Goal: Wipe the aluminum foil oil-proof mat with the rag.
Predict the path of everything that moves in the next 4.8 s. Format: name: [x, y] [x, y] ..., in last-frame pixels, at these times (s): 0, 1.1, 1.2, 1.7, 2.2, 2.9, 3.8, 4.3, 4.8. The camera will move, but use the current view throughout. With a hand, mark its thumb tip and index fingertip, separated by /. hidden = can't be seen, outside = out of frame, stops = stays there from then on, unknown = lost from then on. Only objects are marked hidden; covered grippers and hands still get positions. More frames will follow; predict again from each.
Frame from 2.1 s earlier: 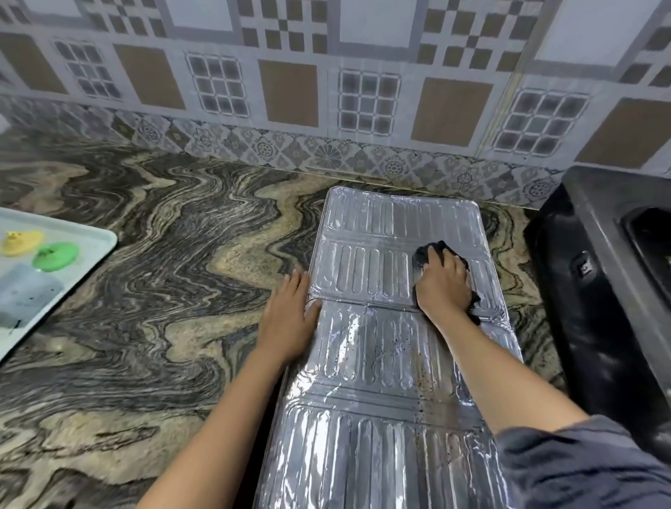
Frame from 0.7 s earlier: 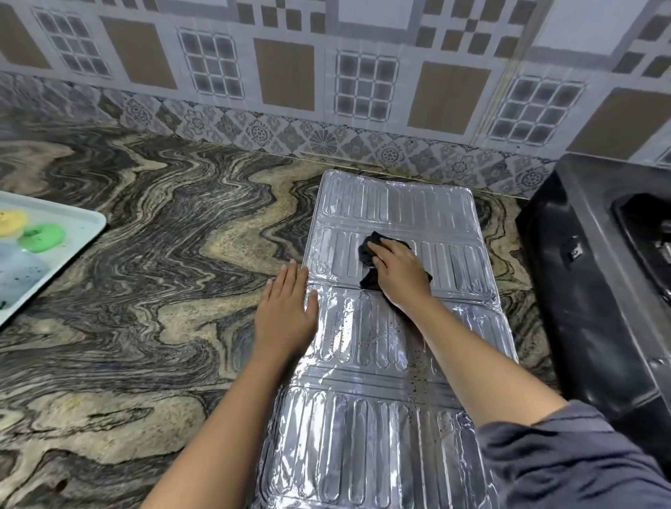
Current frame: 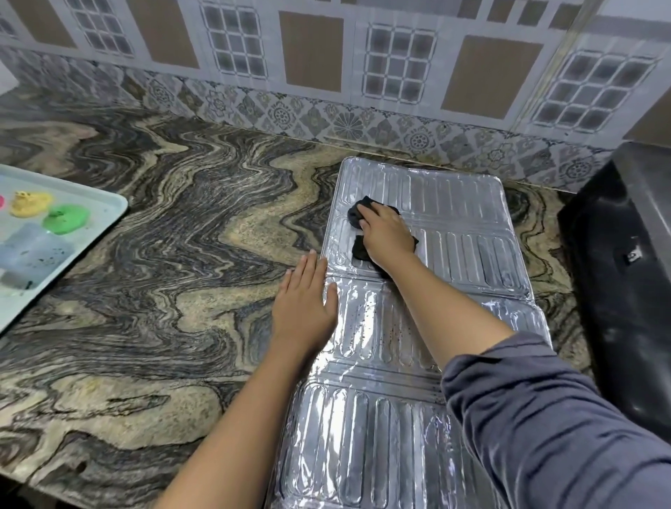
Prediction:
black rag: [367, 226] [498, 244] [500, 249] [537, 252] [481, 267] [370, 239] [464, 261] [505, 298] [508, 308]
left hand: [333, 280]/[321, 248] [335, 281]/[322, 250] [334, 282]/[322, 251] [335, 283]/[322, 252] [333, 281]/[321, 251] [332, 279]/[321, 249] [332, 280]/[318, 249] [332, 280]/[320, 251] [325, 298]/[315, 259]
right hand: [365, 218]/[360, 203] [512, 236]/[512, 221] [520, 233]/[519, 219] [583, 226]/[587, 203] [481, 266]/[483, 249] [363, 246]/[351, 227] [465, 263]/[450, 250] [504, 307]/[508, 280] [501, 320]/[507, 291]

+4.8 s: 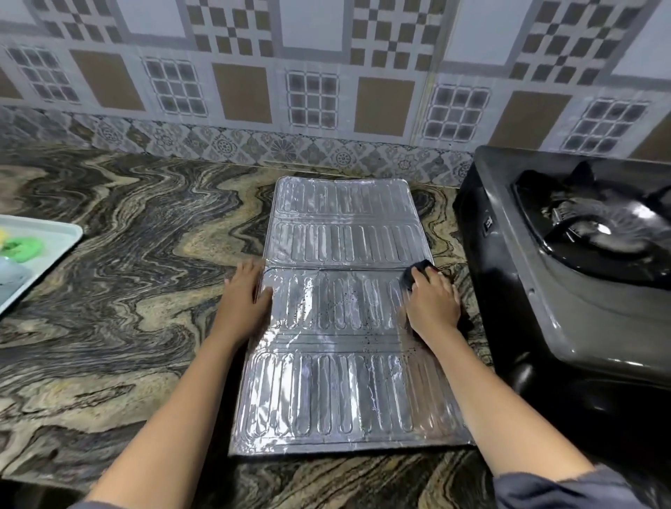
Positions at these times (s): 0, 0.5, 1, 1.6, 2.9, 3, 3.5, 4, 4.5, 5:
black rag: [417, 277] [409, 307] [405, 301] [356, 299] [277, 338] [307, 332] [402, 343] [297, 382] [419, 380] [355, 377]
left hand: [270, 287]/[260, 257] [264, 343]/[245, 312] [262, 365]/[235, 328] [262, 363]/[236, 328] [245, 390]/[232, 351] [245, 390]/[234, 351] [244, 390]/[234, 352] [243, 391]/[237, 353] [241, 392]/[235, 354] [243, 414]/[236, 375]
right hand: [412, 287]/[416, 265] [404, 300]/[408, 274] [405, 297]/[408, 280] [350, 302]/[355, 282] [274, 338]/[258, 320] [306, 334]/[293, 317] [402, 348]/[409, 324] [295, 392]/[286, 362] [416, 389]/[428, 358] [354, 393]/[360, 357]

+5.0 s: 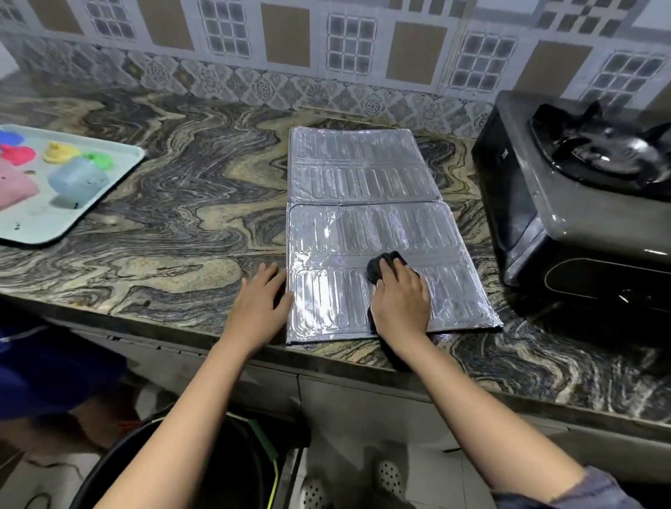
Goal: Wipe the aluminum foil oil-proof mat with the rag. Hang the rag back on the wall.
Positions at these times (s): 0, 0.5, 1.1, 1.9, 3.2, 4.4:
black rag: [382, 271] [325, 275] [316, 308] [413, 241] [379, 265] [388, 160]
left hand: [291, 289]/[284, 263] [286, 298]/[283, 271] [286, 298]/[283, 272] [289, 300]/[284, 273] [300, 262]/[292, 245] [401, 86]/[393, 71]
right hand: [381, 281]/[386, 257] [319, 283]/[316, 264] [327, 324]/[314, 308] [416, 237]/[423, 225] [378, 225]/[371, 204] outside

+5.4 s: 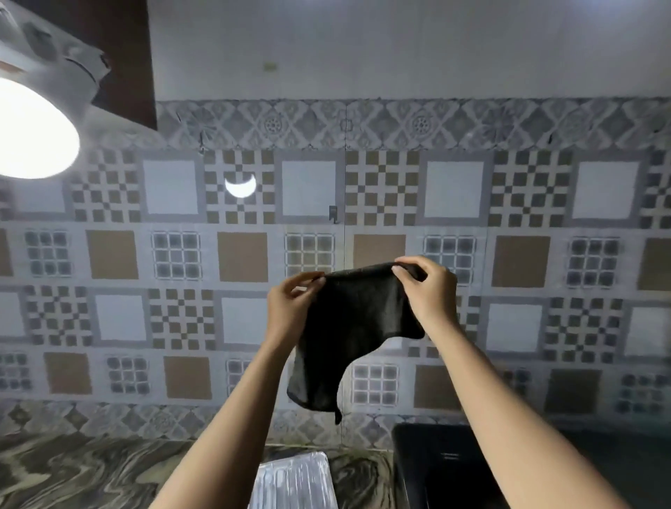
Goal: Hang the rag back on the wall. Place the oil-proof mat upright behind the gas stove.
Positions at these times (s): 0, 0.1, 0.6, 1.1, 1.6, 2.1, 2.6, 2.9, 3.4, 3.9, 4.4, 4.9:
black rag: [348, 320] [345, 290] [322, 249] [330, 281] [330, 278] [334, 271] stops
folding aluminum foil mat: [294, 485] [294, 485] [294, 485] [294, 485] [294, 485] [294, 485] [294, 485] outside outside outside [195, 484] [184, 486]
left hand: [324, 282]/[326, 277] [324, 250]/[325, 247] [300, 209]/[297, 211] [307, 254]/[307, 257] [305, 275]/[304, 280] [237, 322]/[228, 317] outside outside outside outside [115, 439]/[118, 431] outside
right hand: [397, 267]/[397, 263] [390, 238]/[391, 233] [355, 211]/[357, 210] [352, 248]/[350, 242] [356, 251]/[358, 242] [296, 306]/[294, 295] outside outside outside [143, 489]/[146, 484] [174, 398]/[174, 396] [148, 420]/[148, 399]

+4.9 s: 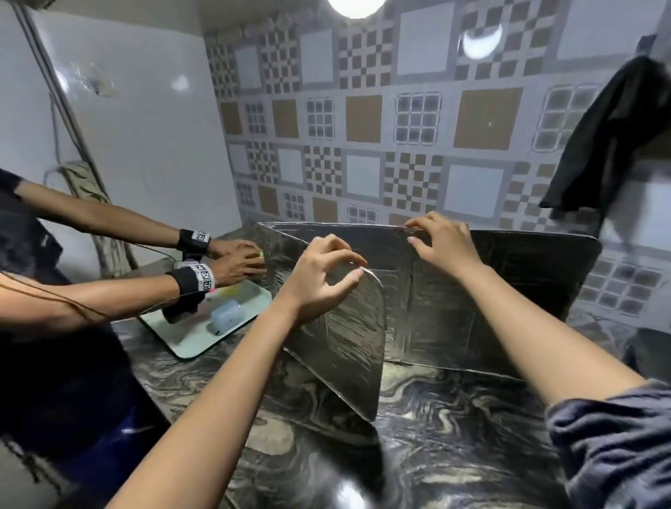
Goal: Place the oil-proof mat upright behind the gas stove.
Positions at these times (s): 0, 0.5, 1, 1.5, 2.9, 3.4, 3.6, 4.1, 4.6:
folding aluminum foil mat: [404, 304] [393, 299] [407, 277] [476, 278] outside outside outside outside outside
left hand: [364, 267]/[364, 266] [310, 240]/[270, 220] [324, 237]/[297, 217] [407, 238]/[383, 217] outside [670, 256]/[628, 234] outside/[633, 228] outside outside
right hand: [409, 237]/[406, 223] [390, 236]/[377, 225] [427, 211]/[415, 203] [525, 222]/[501, 216] outside outside outside outside outside

